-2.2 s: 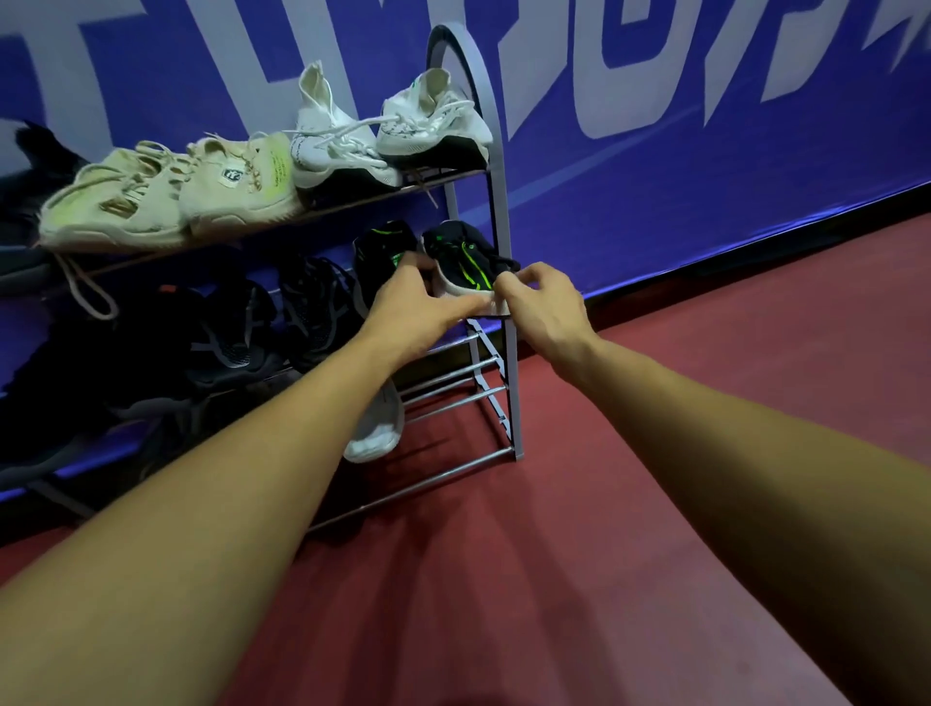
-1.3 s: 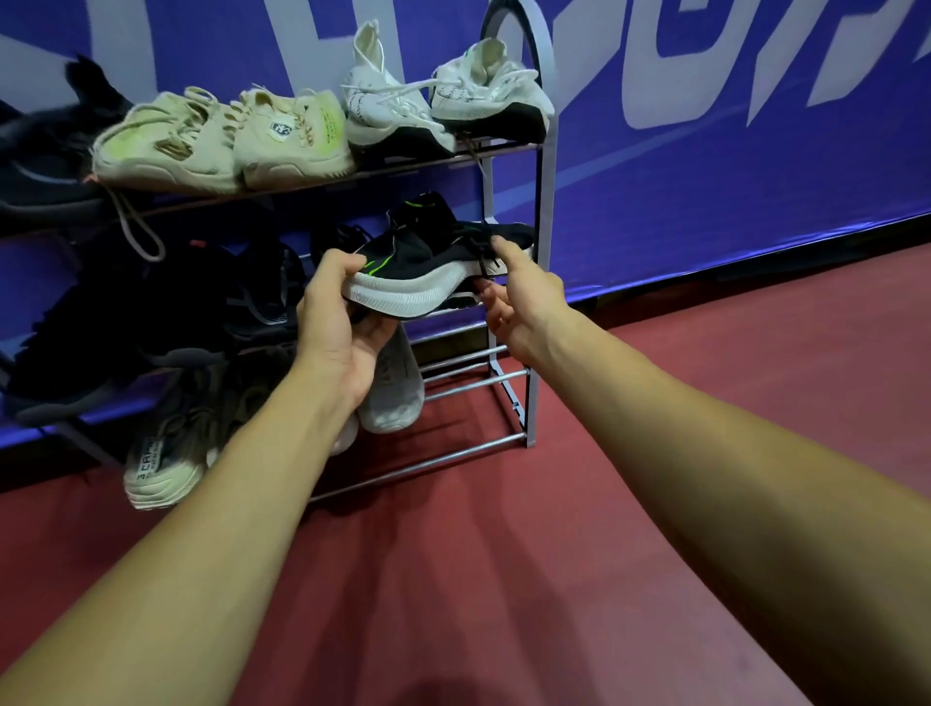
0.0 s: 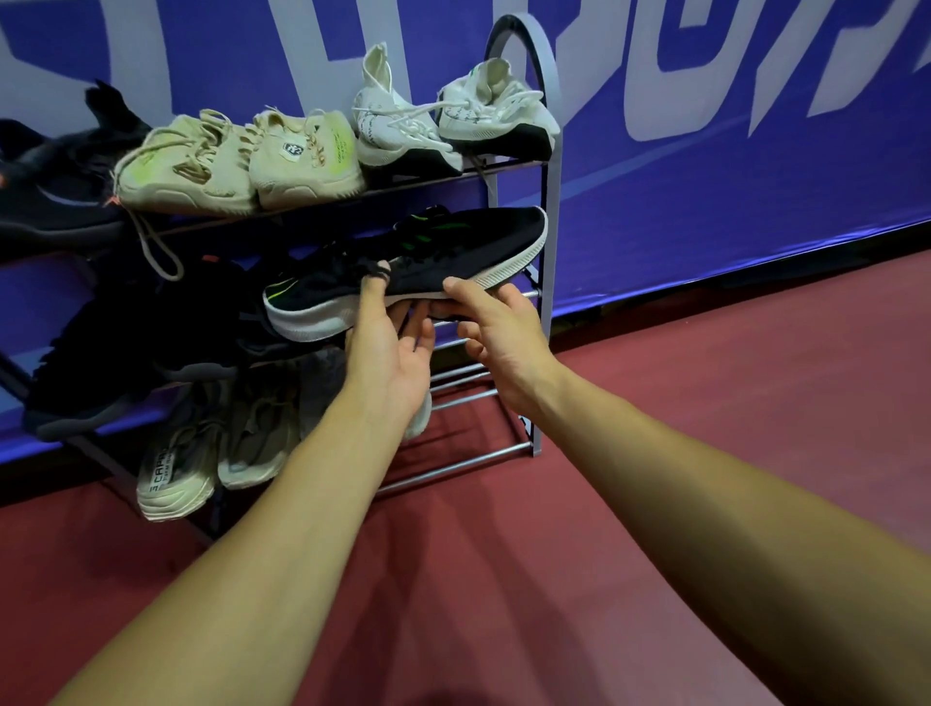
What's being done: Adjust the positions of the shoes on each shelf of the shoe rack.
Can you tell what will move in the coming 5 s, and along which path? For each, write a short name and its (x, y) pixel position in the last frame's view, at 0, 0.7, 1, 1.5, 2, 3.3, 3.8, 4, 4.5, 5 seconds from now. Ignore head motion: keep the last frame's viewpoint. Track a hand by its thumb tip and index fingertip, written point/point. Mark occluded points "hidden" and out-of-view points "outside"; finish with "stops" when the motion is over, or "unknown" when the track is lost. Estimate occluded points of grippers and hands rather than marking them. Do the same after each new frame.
black sneaker with green stripes and white sole: (407, 269) (414, 275) (459, 287) (455, 308) (488, 289) (500, 258) (496, 260) (496, 257) stops
black sneaker with green tongue label and white sole: (338, 243) (338, 243) (338, 243) (338, 243) (338, 243) (424, 253) (426, 258) (427, 259) stops
left hand: (389, 269)/(399, 274) (385, 254)/(381, 261) (439, 254)/(429, 256) (452, 345)/(448, 303) (473, 302)/(469, 302) (453, 305)/(449, 315) (452, 302)/(450, 314) (449, 310)/(445, 322) (386, 416)/(384, 423) (221, 490)/(210, 497)
right hand: (449, 284)/(461, 293) (495, 269)/(513, 284) (486, 298)/(521, 325) (470, 328)/(521, 325) (528, 330)/(531, 332) (527, 287)/(528, 294) (523, 297)/(536, 304) (530, 289)/(533, 318) (454, 389)/(474, 407) (269, 493)/(300, 481)

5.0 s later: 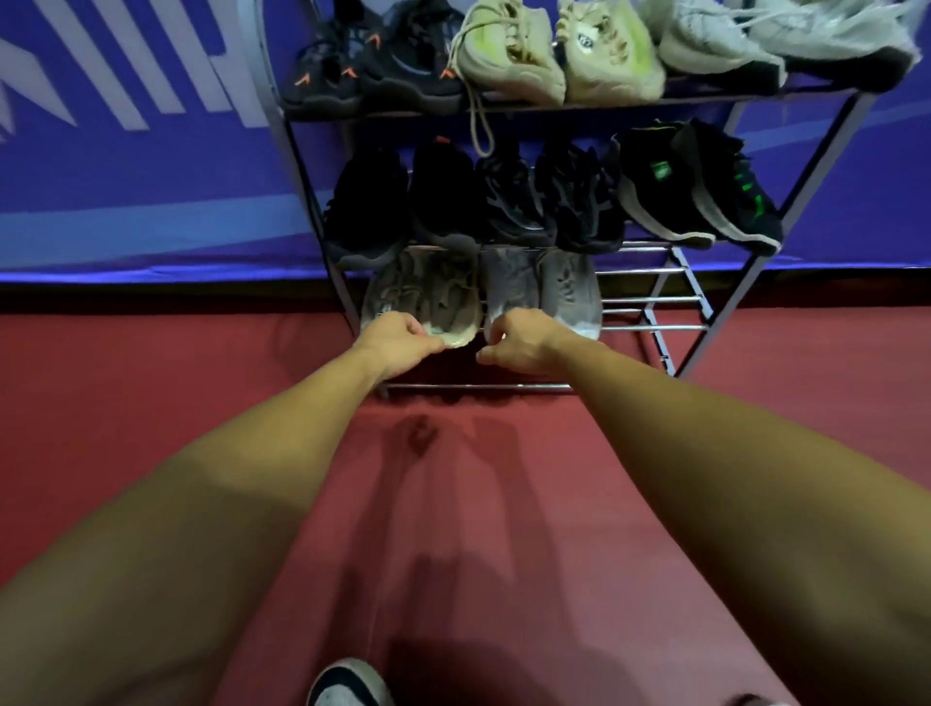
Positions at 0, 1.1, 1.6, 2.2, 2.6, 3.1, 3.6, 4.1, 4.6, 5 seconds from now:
cream sneaker with pastel trim: (390, 291) (388, 303) (428, 321) (485, 374) (486, 380) (457, 351) (406, 331) (379, 314) (391, 303) (388, 301)
left hand: (443, 342)/(429, 346) (380, 325)/(379, 337) (369, 343)/(377, 352) (412, 328)/(419, 339) (439, 309)/(430, 329) (459, 370)/(456, 368) (404, 345)/(404, 328) (372, 334)/(369, 333) (388, 319)/(382, 322) (388, 318)/(380, 329)
right hand: (478, 356)/(495, 354) (405, 362)/(409, 365) (463, 350)/(475, 348) (480, 341)/(502, 334) (484, 350)/(501, 360) (475, 333)/(490, 350) (418, 352)/(426, 357) (394, 310)/(401, 322) (407, 320)/(415, 311) (401, 316)/(419, 317)

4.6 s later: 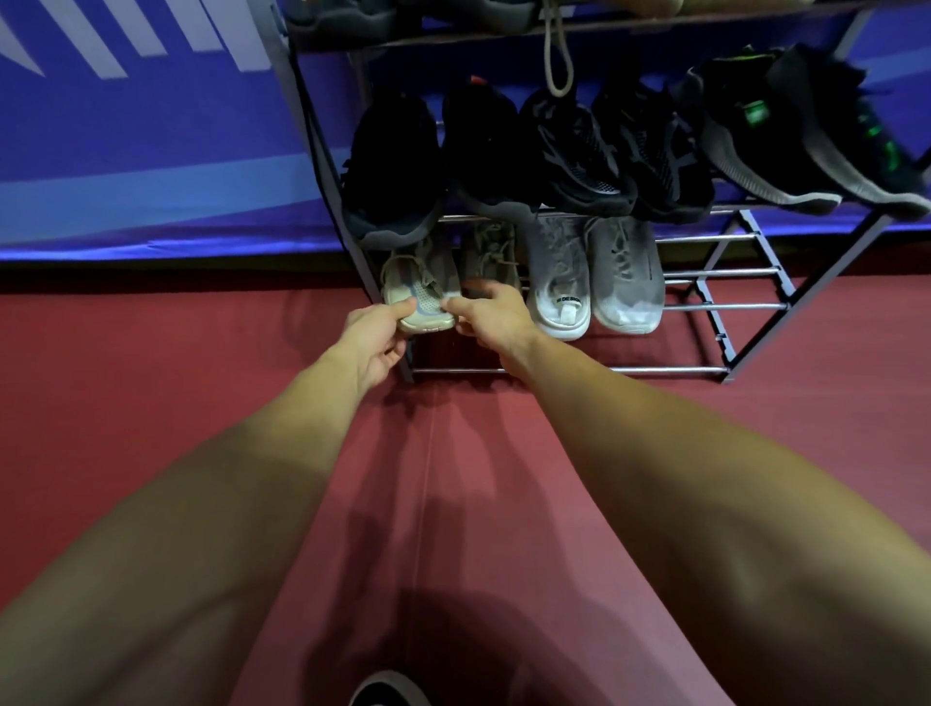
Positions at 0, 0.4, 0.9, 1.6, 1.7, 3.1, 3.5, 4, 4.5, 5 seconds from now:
white lace-up sneaker: (557, 280) (557, 280) (557, 280) (557, 280) (557, 280) (591, 276) (568, 291) (601, 353) (629, 389) (618, 333)
left hand: (419, 303)/(412, 306) (419, 302)/(410, 315) (416, 316)/(399, 301) (443, 324)/(415, 304) (454, 331)/(418, 304) (555, 309)/(548, 315) (475, 316)/(475, 312) (496, 290)/(493, 291) (540, 281)/(523, 312) (575, 338)/(560, 334)
right hand: (441, 304)/(449, 293) (436, 301)/(454, 300) (436, 329)/(455, 333) (473, 322)/(488, 313) (488, 324)/(501, 309) (601, 350)/(609, 322) (594, 326)/(606, 309) (598, 330)/(617, 330) (628, 342)/(626, 363) (613, 312)/(615, 322)

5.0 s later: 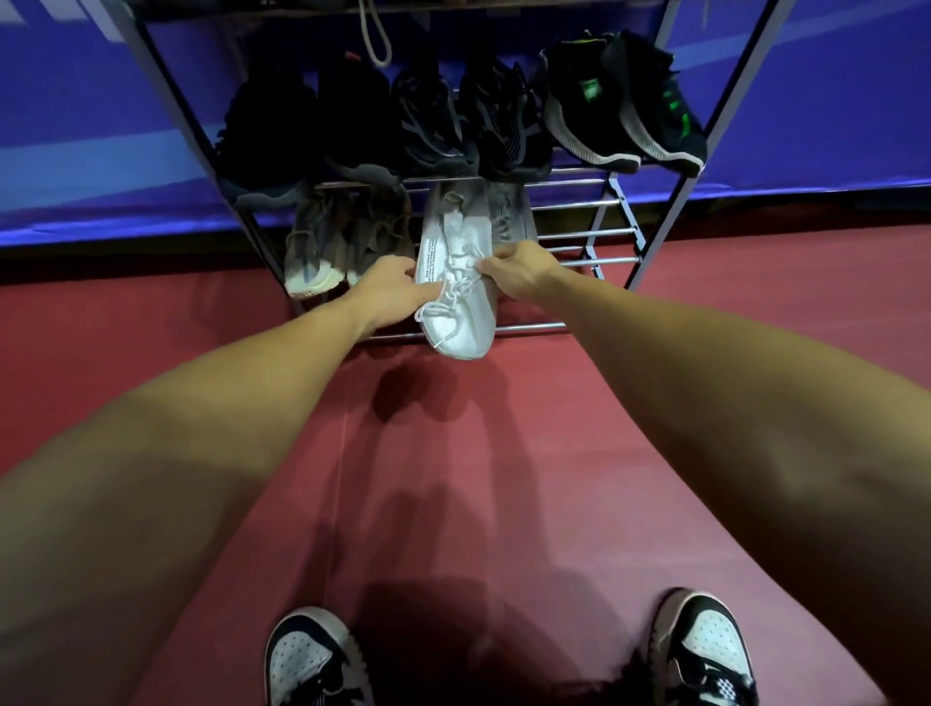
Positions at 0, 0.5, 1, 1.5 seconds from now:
white lace-up sneaker: (457, 272) (444, 260) (436, 234) (442, 241)
left hand: (448, 289)/(439, 288) (434, 267)/(413, 276) (431, 257)/(406, 249) (433, 275)/(417, 272)
right hand: (479, 265)/(484, 274) (474, 287)/(471, 263) (453, 253)/(465, 234) (461, 283)/(471, 250)

